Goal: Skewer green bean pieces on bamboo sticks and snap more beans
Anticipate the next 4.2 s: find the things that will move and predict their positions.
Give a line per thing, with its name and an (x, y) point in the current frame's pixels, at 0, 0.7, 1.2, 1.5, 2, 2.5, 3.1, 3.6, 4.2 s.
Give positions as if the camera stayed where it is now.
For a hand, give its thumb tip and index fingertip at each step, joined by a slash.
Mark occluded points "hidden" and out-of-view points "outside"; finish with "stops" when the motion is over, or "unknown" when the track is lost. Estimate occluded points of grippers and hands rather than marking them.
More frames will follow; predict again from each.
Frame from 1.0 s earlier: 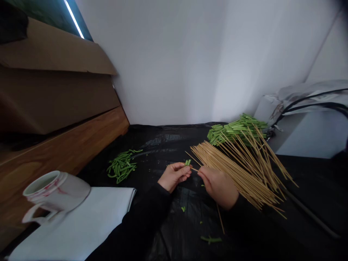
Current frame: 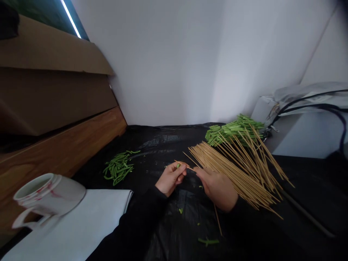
small bunch of green bean pieces: (178, 166) (165, 165) hidden hidden hidden hidden hidden hidden hidden
thin green bean piece: hidden hidden (153, 199) (153, 199) (155, 199) (156, 183) (140, 169) stops
left hand: (186, 164)/(187, 167) (167, 157)/(172, 155) (138, 158)/(140, 154) (139, 167)/(140, 162) (151, 196)/(158, 194) (153, 183)/(152, 184) (163, 216)/(167, 209) outside outside
right hand: (201, 176)/(193, 171) (218, 167)/(218, 169) unknown

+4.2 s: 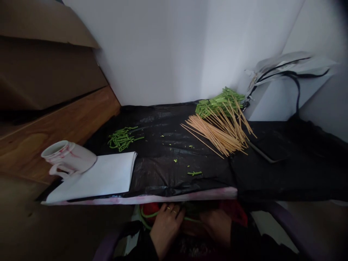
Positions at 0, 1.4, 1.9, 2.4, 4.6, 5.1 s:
red plastic bag of long beans: (191, 220) (193, 236) (194, 234) (191, 229) (195, 219) (195, 225)
left hand: (181, 220)/(184, 214) (192, 255)/(191, 236) (163, 204)/(163, 196) (166, 208)/(167, 198) (191, 227)/(195, 199) (183, 229)/(192, 213)
right hand: (205, 222)/(204, 225) (198, 215)/(191, 204) (207, 255)/(197, 239) unknown

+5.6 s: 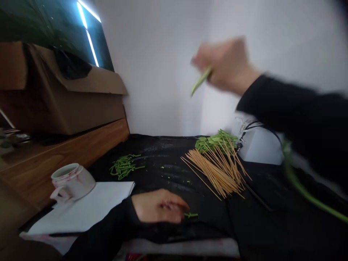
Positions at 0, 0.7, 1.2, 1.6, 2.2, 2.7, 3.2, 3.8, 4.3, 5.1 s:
left hand: (183, 220)/(191, 210) (175, 172)/(175, 174) (174, 172)/(178, 172) (177, 170)/(179, 174) (164, 165)/(162, 170) (160, 160)/(158, 164) (151, 156)/(149, 160) (144, 154)/(137, 147) (173, 170)/(178, 169) (170, 168)/(166, 173)

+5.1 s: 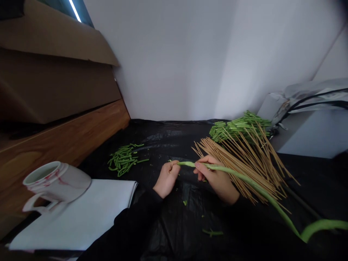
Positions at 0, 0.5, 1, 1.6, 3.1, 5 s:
long green bean: (261, 191) (257, 188) (260, 178) (252, 185) (250, 185) (246, 186)
left hand: (180, 166)/(175, 173) (175, 159)/(169, 167) (158, 153)/(152, 161) (190, 165)/(192, 171) (175, 156)/(176, 151) (182, 166)/(178, 173)
right hand: (195, 163)/(198, 165) (192, 164)/(194, 166) (202, 160)/(205, 163) (194, 171)/(196, 173) (200, 164)/(200, 166) (200, 163)/(199, 166)

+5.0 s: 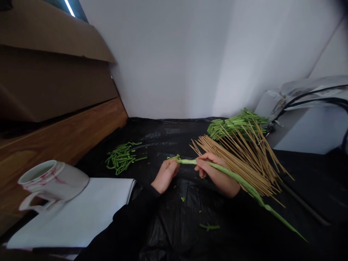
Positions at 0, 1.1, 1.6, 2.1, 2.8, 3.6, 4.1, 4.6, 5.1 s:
long green bean: (242, 181) (241, 191) (252, 199) (267, 157) (243, 146) (238, 165) (242, 160) (241, 154) (242, 159)
left hand: (179, 163)/(175, 170) (191, 172)/(194, 174) (183, 165)/(185, 163) (187, 170)/(188, 172) (183, 167)/(187, 173) (177, 169)/(175, 175) (187, 168)/(184, 177) (181, 159)/(182, 166) (180, 153)/(179, 161)
right hand: (197, 160)/(196, 163) (192, 168)/(193, 168) (242, 206)/(240, 186) unknown

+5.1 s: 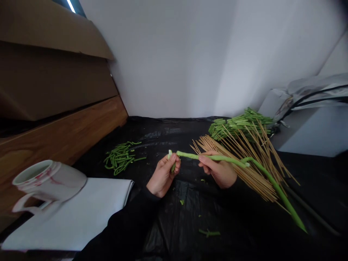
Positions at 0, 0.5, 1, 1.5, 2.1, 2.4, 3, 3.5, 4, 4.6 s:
long green bean: (246, 162) (250, 160) (247, 161) (249, 160) (253, 159) (251, 161) (255, 159) (256, 159) (256, 160) (243, 158)
thick green bean piece: (171, 159) (167, 155) (162, 163) (162, 163) (162, 163) (162, 163) (162, 163) (162, 163) (162, 163) hidden
thick green bean piece: hidden hidden hidden hidden (169, 161) (174, 166) (185, 180) (186, 177) (185, 171) (169, 160)
left hand: (180, 155)/(179, 163) (172, 154)/(172, 156) (187, 170)/(194, 163) (189, 176)/(189, 184) (178, 166)/(171, 176) (190, 166)/(190, 165) (205, 187)/(203, 170) (200, 176)/(204, 169) (201, 168)/(206, 170) (185, 160)/(187, 157)
right hand: (198, 157)/(198, 159) (204, 154)/(205, 155) (193, 167)/(194, 168) (189, 172)/(192, 175) (196, 172)/(201, 175) (187, 178)/(190, 169) (189, 185)/(186, 178) (200, 247)/(204, 240) (188, 222)/(193, 221) (197, 162)/(197, 170)

